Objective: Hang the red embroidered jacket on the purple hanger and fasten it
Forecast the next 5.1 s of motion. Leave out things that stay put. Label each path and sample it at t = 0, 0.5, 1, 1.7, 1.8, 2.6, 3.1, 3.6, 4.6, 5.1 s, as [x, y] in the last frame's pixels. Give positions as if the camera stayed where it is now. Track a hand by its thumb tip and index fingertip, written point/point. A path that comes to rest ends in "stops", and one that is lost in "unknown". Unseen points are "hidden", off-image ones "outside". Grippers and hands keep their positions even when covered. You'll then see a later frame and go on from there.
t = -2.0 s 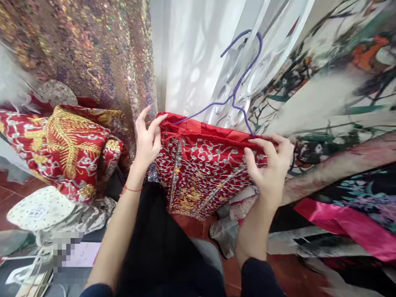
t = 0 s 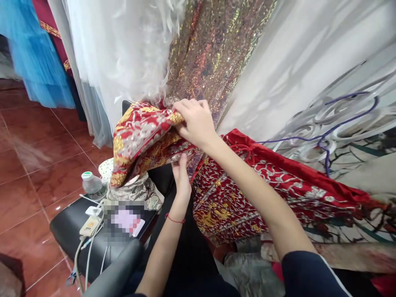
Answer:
red and gold embroidered jacket: [148, 139] [188, 127] [199, 148] [194, 145] [193, 151] [223, 144] [238, 172] [242, 169] [247, 172] [241, 155]
purple hanger: [322, 138] [322, 138] [322, 138] [322, 138] [322, 138] [322, 138] [322, 138] [324, 131] [335, 135] [329, 134]
left hand: [183, 152]/[183, 152] [191, 159]/[191, 167] [192, 165]/[186, 171] [188, 152]/[182, 153] [190, 155]/[183, 156] [213, 151]/[211, 155] [279, 140]/[261, 128] [292, 132]/[265, 137] [309, 138]/[287, 148] [243, 178]/[231, 168]
right hand: [178, 122]/[169, 112] [201, 102]/[210, 88] unknown

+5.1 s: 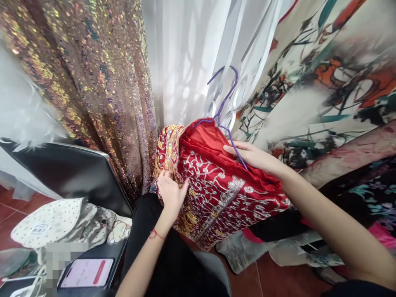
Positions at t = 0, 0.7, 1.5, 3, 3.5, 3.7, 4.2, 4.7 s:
red and gold embroidered jacket: [172, 157] [150, 140] [222, 137] [184, 154] [202, 163] [202, 161] [206, 160] [206, 166]
left hand: [185, 177]/[172, 171] [131, 123]/[135, 114] [187, 131]/[179, 125] [241, 140]/[238, 140] [222, 146]/[233, 145] [207, 157]/[212, 153] [206, 121]/[204, 129] [208, 121]/[202, 133]
right hand: [221, 151]/[214, 151] [233, 165]/[228, 166] [263, 210]/[270, 210] [265, 160]/[269, 164] [223, 180]/[224, 183] [223, 182]/[222, 184] [216, 183]/[213, 184] [195, 179]/[190, 180]

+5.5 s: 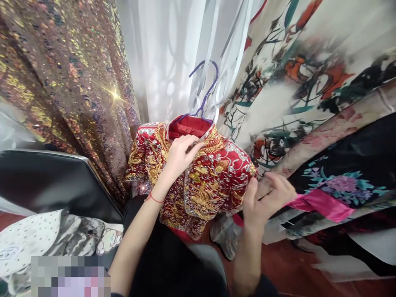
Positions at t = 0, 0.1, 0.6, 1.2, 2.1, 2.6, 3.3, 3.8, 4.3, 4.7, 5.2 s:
red and gold embroidered jacket: [193, 175] [194, 171] [197, 174] [208, 162] [198, 161] [191, 166] [196, 159] [205, 161] [207, 161] [207, 159] [206, 155]
left hand: [203, 143]/[200, 145] [203, 138]/[201, 142] [190, 153]/[186, 150] [178, 186]/[178, 184] [159, 185]/[162, 189] [190, 201]/[191, 216] [196, 193]/[197, 206] [169, 199]/[173, 199] unknown
right hand: [247, 178]/[257, 172] [251, 174]/[256, 168] [255, 192]/[251, 199] [266, 209]/[269, 221] [168, 167]/[176, 162] [178, 150]/[189, 143] [195, 136]/[197, 136] [184, 205]/[184, 210] [198, 207]/[196, 206] [187, 209]/[188, 206] [190, 217]/[193, 220]

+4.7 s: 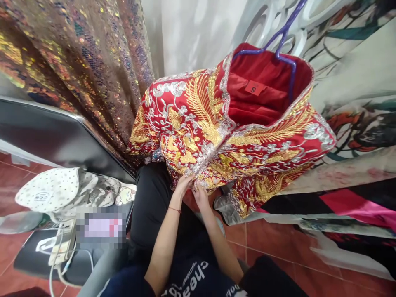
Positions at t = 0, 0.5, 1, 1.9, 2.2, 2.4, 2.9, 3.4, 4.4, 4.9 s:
red and gold embroidered jacket: [229, 132] [231, 128] [236, 138] stops
left hand: [195, 173]/[195, 173] [197, 189]/[195, 185] [198, 216]/[193, 212] [198, 216]/[187, 220] [200, 216]/[190, 218] [199, 216]/[189, 219] [199, 216]/[189, 219] [203, 218]/[194, 220] [204, 213]/[199, 207] [205, 214]/[201, 207]
right hand: [197, 182]/[198, 179] [200, 192]/[202, 195] [202, 225]/[206, 228] [200, 221]/[203, 214] [201, 220]/[204, 213] [202, 220]/[205, 214] [202, 219]/[206, 212] [204, 219]/[206, 214] [207, 217]/[211, 223] [211, 219]/[204, 229]

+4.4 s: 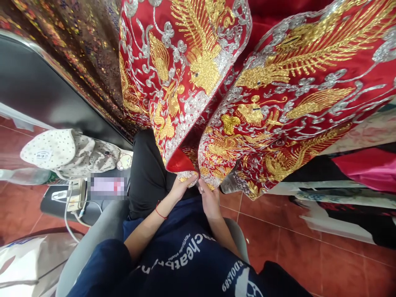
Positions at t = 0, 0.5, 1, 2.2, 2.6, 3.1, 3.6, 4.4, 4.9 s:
red and gold embroidered jacket: [235, 95] [237, 94] [236, 95] [220, 87] [218, 97] [219, 96] [219, 97] [217, 93] [216, 95]
left hand: [196, 176]/[192, 172] [197, 177]/[194, 171] [199, 180]/[195, 175] [191, 157]/[190, 159] [193, 150]/[193, 150] [196, 144]/[195, 143] [195, 148]/[194, 147] [192, 140]/[191, 143] [223, 23]/[218, 34]
right hand: [198, 180]/[203, 185] [202, 180]/[195, 190] [201, 182]/[201, 190] [189, 150]/[187, 160] [198, 123]/[191, 136] [210, 81]/[198, 102] [219, 73]/[203, 95] [225, 51]/[211, 89] [225, 49]/[217, 91]

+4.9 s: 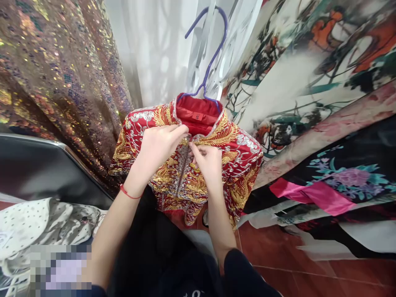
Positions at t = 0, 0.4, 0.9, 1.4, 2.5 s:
red and gold embroidered jacket: [189, 161] [192, 159] [192, 160] [191, 157] [185, 154]
left hand: [185, 133]/[184, 133] [183, 126]/[178, 113] [170, 106]/[172, 99] [142, 110]/[142, 110] [147, 127]/[140, 130]
right hand: [188, 140]/[190, 157] [202, 135]/[205, 126] [223, 121]/[219, 113] [243, 140]/[239, 136] [187, 158]/[205, 135]

